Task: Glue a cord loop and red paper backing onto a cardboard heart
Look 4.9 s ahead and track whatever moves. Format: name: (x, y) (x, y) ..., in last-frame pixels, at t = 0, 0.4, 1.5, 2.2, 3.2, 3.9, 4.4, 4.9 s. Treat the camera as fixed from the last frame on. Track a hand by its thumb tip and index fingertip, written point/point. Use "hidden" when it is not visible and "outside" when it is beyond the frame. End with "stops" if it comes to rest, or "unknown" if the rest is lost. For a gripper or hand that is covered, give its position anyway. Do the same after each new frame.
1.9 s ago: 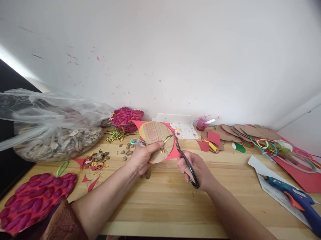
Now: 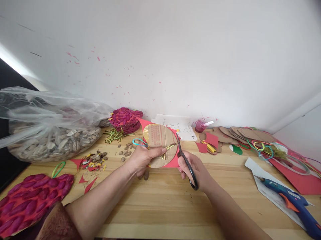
cardboard heart with red paper backing and cord loop: (160, 143) (160, 144) (162, 147) (161, 145) (161, 149) (167, 153) (171, 141) (167, 142)
black scissors: (184, 159) (184, 158) (185, 160) (185, 159) (186, 159) (189, 153) (194, 150) (188, 152)
left hand: (167, 150)/(165, 145) (167, 150)/(164, 145) (170, 155)/(168, 147) (166, 156)/(164, 146) (167, 161)/(168, 150) (166, 154)/(170, 148) (166, 145)/(171, 142) (169, 150)/(166, 141)
right hand: (177, 158)/(183, 167) (177, 158)/(186, 168) (176, 160)/(186, 167) (175, 162)/(189, 166) (175, 163)/(189, 168) (177, 158)/(185, 161) (180, 151)/(184, 156) (178, 152)/(182, 158)

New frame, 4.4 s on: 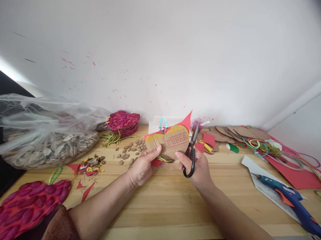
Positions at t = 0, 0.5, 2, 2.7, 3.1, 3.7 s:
cardboard heart with red paper backing and cord loop: (168, 143) (164, 144) (161, 141) (157, 139) (158, 139) (161, 144)
black scissors: (191, 150) (185, 152) (185, 155) stops
left hand: (163, 147)/(168, 143) (166, 151)/(163, 142) (162, 146)/(160, 138) (159, 145)/(156, 138) (159, 145)/(157, 139) (161, 151)/(160, 143)
right hand: (176, 152)/(181, 156) (175, 152)/(180, 159) (177, 153)/(183, 164) (176, 156)/(184, 163) stops

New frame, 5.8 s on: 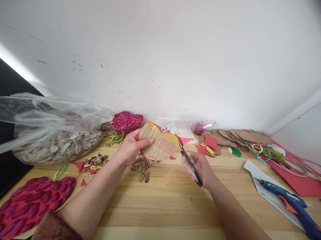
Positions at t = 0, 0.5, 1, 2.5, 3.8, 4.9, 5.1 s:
cardboard heart with red paper backing and cord loop: (158, 141) (155, 141) (153, 141) (170, 147) (168, 147) (170, 142) (164, 139)
black scissors: (188, 159) (187, 161) (188, 163) (195, 149) (192, 155) (163, 175) (186, 167)
left hand: (156, 140)/(152, 132) (153, 140)/(150, 131) (151, 141)/(149, 132) (171, 156)/(172, 151) (172, 156)/(171, 151) (177, 148)/(172, 146) (170, 143)/(163, 134)
right hand: (177, 160)/(189, 166) (177, 163)/(189, 168) (178, 166)/(190, 169) (183, 151)/(187, 155) (180, 158)/(183, 156) (174, 170)/(166, 165) (178, 165)/(176, 159)

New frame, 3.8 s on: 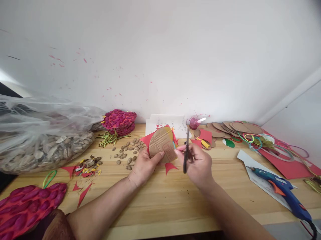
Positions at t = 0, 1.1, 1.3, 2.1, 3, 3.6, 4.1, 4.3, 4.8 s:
cardboard heart with red paper backing and cord loop: (162, 143) (164, 139) (159, 136) (151, 132) stops
black scissors: (187, 149) (159, 172) (181, 162) (177, 157) stops
left hand: (167, 152)/(167, 147) (172, 143)/(167, 142) (164, 139)/(157, 131) (153, 134)/(145, 123) stops
right hand: (175, 153)/(178, 151) (170, 166)/(161, 162) (174, 161)/(171, 155) (169, 160)/(176, 165) unknown

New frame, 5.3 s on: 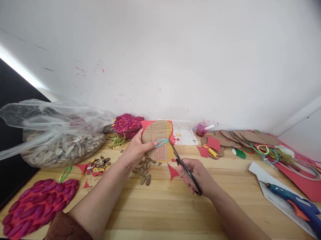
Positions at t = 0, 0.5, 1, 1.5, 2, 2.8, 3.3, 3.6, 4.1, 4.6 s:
cardboard heart with red paper backing and cord loop: (158, 140) (159, 141) (159, 140) (159, 140) (160, 140) (160, 140) (155, 135) (166, 145) (171, 149) (167, 145)
black scissors: (184, 166) (184, 166) (184, 166) (184, 166) (184, 165) (183, 165) (184, 165) (189, 159) stops
left hand: (160, 142)/(154, 129) (161, 143)/(155, 130) (162, 143)/(156, 130) (162, 143)/(155, 130) (162, 143)/(155, 130) (162, 142)/(155, 130) (156, 136)/(146, 123) (168, 146)/(160, 136) (173, 151)/(166, 140) (169, 148)/(161, 136)
right hand: (173, 170)/(182, 176) (173, 167)/(181, 176) (174, 168)/(183, 175) (175, 164)/(181, 175) (176, 164)/(182, 176) (175, 164)/(182, 174) (177, 163)/(181, 170) (183, 154)/(184, 164) (183, 155)/(185, 165) (180, 157)/(190, 165)

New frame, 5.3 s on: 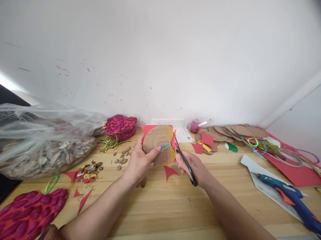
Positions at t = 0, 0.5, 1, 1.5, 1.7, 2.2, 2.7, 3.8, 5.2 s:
cardboard heart with red paper backing and cord loop: (159, 144) (161, 145) (162, 145) (163, 147) (163, 147) (164, 148) (164, 149) (163, 150) (162, 151)
left hand: (161, 146)/(153, 135) (163, 148)/(156, 138) (164, 148)/(156, 137) (165, 149)/(159, 138) (165, 149)/(158, 138) (166, 150)/(158, 138) (167, 151)/(160, 138) (166, 152)/(161, 139) (164, 153)/(158, 138)

